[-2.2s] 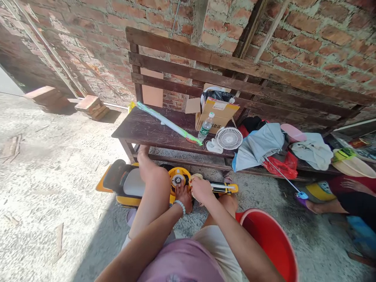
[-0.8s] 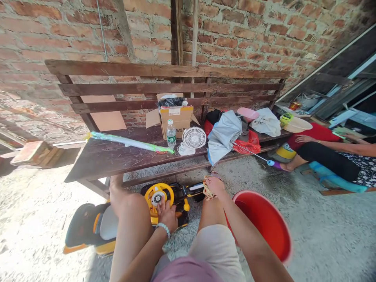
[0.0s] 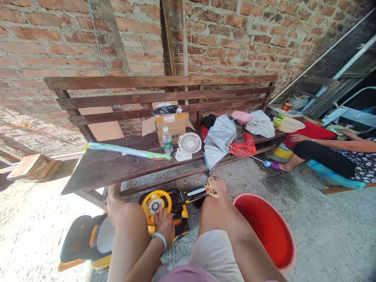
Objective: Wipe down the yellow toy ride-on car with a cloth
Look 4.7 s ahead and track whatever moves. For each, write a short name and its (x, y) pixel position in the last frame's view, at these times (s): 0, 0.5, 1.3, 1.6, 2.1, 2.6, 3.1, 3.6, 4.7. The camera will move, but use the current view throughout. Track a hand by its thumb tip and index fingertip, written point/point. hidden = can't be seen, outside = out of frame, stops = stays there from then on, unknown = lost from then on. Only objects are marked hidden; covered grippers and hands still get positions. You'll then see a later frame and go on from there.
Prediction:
yellow patterned cloth: (211, 187) (198, 186) hidden hidden (206, 184) (200, 206) (197, 199) (197, 212) (194, 216)
right hand: (211, 179)/(213, 181) (194, 187)/(195, 190) (197, 187)/(198, 185) (187, 191)/(189, 189) (204, 185)/(205, 186) (202, 196)/(203, 190) (197, 204)/(195, 194) (197, 204)/(195, 195) (193, 210)/(190, 201)

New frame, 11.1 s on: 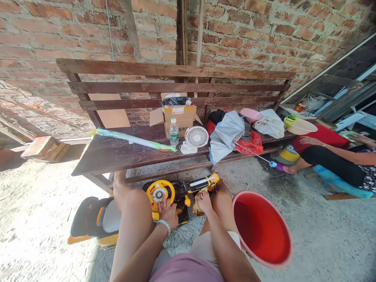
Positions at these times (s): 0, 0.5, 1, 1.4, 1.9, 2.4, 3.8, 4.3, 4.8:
yellow patterned cloth: hidden (199, 200) (193, 208) (191, 204) (196, 210) (193, 208) (201, 195) (194, 210) (200, 168)

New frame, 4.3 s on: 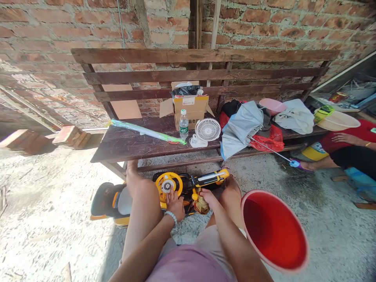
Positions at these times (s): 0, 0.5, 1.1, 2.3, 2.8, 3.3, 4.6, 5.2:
yellow patterned cloth: (201, 204) (209, 163) (198, 175) hidden (202, 171) (196, 171) (186, 176) (191, 168)
left hand: (182, 209)/(183, 201) (181, 207)/(182, 199) (180, 196)/(179, 183) (183, 204)/(180, 184) (182, 201)/(180, 182) (184, 202)/(181, 184) (183, 197)/(180, 183) (182, 196)/(180, 184)
right hand: (195, 193)/(195, 194) (208, 161)/(206, 155) (196, 178)/(199, 176) unknown

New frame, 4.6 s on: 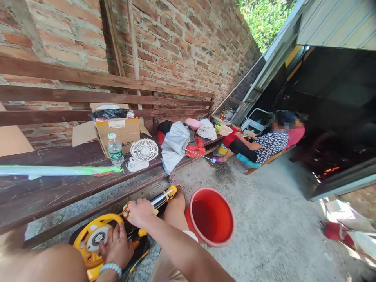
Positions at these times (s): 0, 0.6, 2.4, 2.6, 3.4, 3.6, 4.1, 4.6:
yellow patterned cloth: (128, 211) (134, 198) (132, 231) (131, 233) (126, 245) (123, 243) (126, 197) (108, 219)
left hand: (127, 240)/(120, 224) (126, 239)/(121, 225) (108, 266)/(111, 234) (109, 268)/(109, 239) (123, 247)/(123, 241) (121, 244)/(121, 242) (104, 234)/(105, 236) (124, 226)/(126, 230)
right hand: (127, 218)/(131, 208) (132, 199)/(137, 192) (129, 247)/(119, 237) unknown

